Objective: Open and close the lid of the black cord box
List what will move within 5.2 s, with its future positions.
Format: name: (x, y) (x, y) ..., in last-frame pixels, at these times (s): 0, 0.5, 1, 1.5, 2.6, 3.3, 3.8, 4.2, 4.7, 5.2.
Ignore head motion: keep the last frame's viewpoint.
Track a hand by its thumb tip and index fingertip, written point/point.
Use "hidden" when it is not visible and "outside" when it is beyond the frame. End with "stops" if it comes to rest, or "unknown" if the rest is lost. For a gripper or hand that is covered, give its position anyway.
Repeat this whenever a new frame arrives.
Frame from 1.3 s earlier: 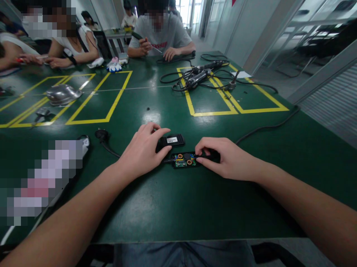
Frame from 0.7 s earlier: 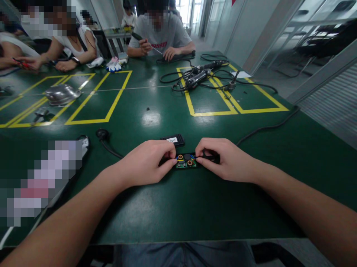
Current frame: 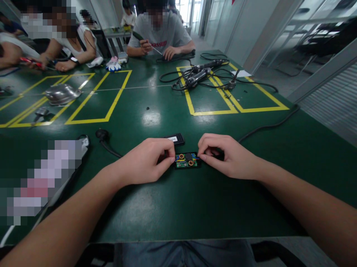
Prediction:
black box lid with white label: (172, 139) (172, 139) (171, 139) (187, 158) (172, 140) (172, 140) (172, 140) (172, 140) (175, 139) (186, 157)
left hand: (171, 159)/(171, 164) (173, 159)/(170, 165) (169, 145)/(170, 133) (182, 167)/(189, 154) (167, 146)/(168, 138) (172, 158)/(171, 164) (171, 159)/(172, 164) (172, 157)/(172, 161) (172, 147)/(176, 136) (184, 167)/(191, 154)
right hand: (199, 156)/(202, 162) (198, 157)/(202, 162) (203, 148)/(198, 151) (197, 150)/(194, 151) (198, 163)/(199, 160) (200, 154)/(200, 160) (200, 156)/(201, 161) (199, 156)/(200, 161) (205, 145)/(200, 147) (197, 160)/(195, 155)

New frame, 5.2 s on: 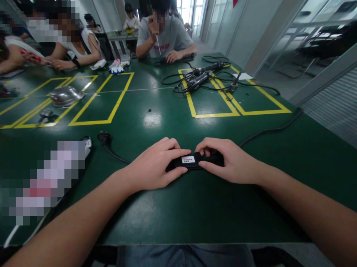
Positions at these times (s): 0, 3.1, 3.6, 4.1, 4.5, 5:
black box lid with white label: (188, 159) (187, 164) (183, 142) (178, 143) stops
left hand: (186, 169)/(193, 155) (182, 172)/(191, 161) (179, 151)/(184, 135) (175, 153)/(174, 153) (174, 165)/(171, 168) (171, 162)/(171, 167)

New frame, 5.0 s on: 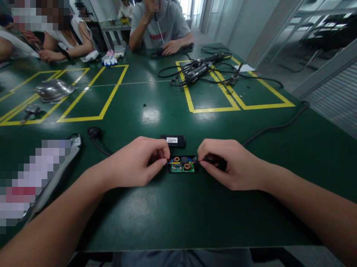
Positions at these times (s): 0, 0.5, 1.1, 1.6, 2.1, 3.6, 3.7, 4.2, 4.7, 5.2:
black box lid with white label: (172, 141) (172, 141) (172, 141) (182, 160) (183, 161) (174, 143) (174, 143) (174, 143) (177, 140) (181, 160)
left hand: (165, 161)/(165, 167) (165, 162)/(162, 168) (168, 147)/(173, 141) (177, 170)/(188, 156) (176, 171)/(189, 158) (169, 162)/(165, 165) (168, 162)/(165, 165) (169, 159)/(167, 162) (170, 149)/(174, 131) (176, 170)/(185, 157)
right hand: (202, 162)/(203, 166) (200, 164)/(204, 169) (200, 163)/(202, 167) (206, 167)/(195, 154) (193, 171)/(192, 160) (196, 161)/(196, 163) (196, 162)/(196, 163) (194, 161)/(195, 164) (196, 156)/(196, 141) (192, 169)/(192, 157)

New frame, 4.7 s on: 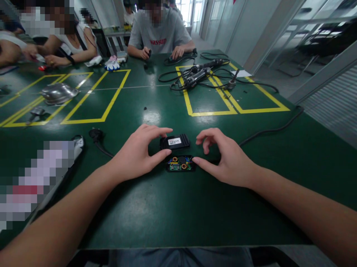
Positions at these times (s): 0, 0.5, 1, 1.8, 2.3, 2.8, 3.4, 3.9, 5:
black box lid with white label: (175, 142) (180, 161) (181, 161) (173, 143) (173, 143) (173, 143) (174, 143) (180, 156) (180, 161)
left hand: (169, 150)/(172, 134) (174, 171)/(183, 159) (175, 171)/(182, 159) (167, 148)/(170, 136) (168, 161)/(165, 165) (165, 160)/(164, 166) (164, 149)/(172, 141) (170, 164)/(179, 150) (171, 170)/(180, 158)
right hand: (194, 158)/(194, 143) (190, 170)/(190, 159) (191, 170)/(193, 161) (191, 165)/(192, 163) (193, 162)/(192, 164) (194, 161)/(196, 167) (196, 157)/(195, 162) (200, 152)/(193, 148) (191, 170)/(189, 161)

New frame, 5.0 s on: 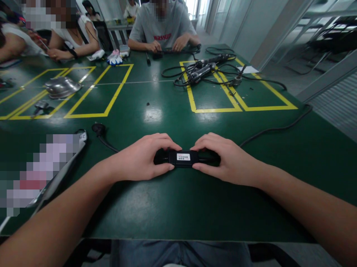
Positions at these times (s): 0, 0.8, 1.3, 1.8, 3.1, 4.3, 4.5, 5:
black box lid with white label: (183, 157) (183, 157) (176, 142) (175, 141) (180, 142) (176, 141) stops
left hand: (173, 166)/(182, 154) (177, 166)/(182, 155) (170, 146)/(173, 137) (170, 158)/(169, 161) (174, 151)/(180, 136) (173, 149)/(178, 138) (171, 147)/(176, 139) (169, 161)/(165, 160)
right hand: (193, 166)/(192, 157) (191, 168)/(191, 157) (196, 161)/(195, 161) (196, 159)/(195, 161) (198, 158)/(195, 144) (195, 161)/(196, 146) (194, 162)/(196, 158) (196, 160)/(195, 162)

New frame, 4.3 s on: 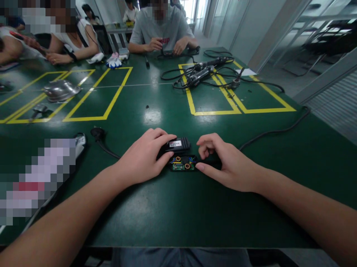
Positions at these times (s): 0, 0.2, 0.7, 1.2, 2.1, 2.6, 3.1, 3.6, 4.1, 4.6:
black box lid with white label: (176, 144) (176, 146) (176, 146) (176, 146) (176, 145) (184, 161) (184, 161) (184, 161) (174, 144) (174, 144)
left hand: (172, 152)/(177, 141) (171, 150)/(176, 142) (169, 164)/(165, 164) (166, 163)/(164, 167) (171, 153)/(176, 139) (177, 170)/(188, 158) (177, 170)/(187, 160) (177, 170)/(188, 160) (167, 150)/(170, 141) (170, 164)/(166, 167)
right hand: (195, 164)/(196, 149) (194, 165)/(196, 161) (196, 163)/(195, 165) (199, 161)/(200, 165) (203, 161)/(202, 159) (196, 169)/(191, 159) (194, 170)/(192, 160) (195, 169)/(192, 160) (195, 168)/(198, 160) (197, 162)/(198, 164)

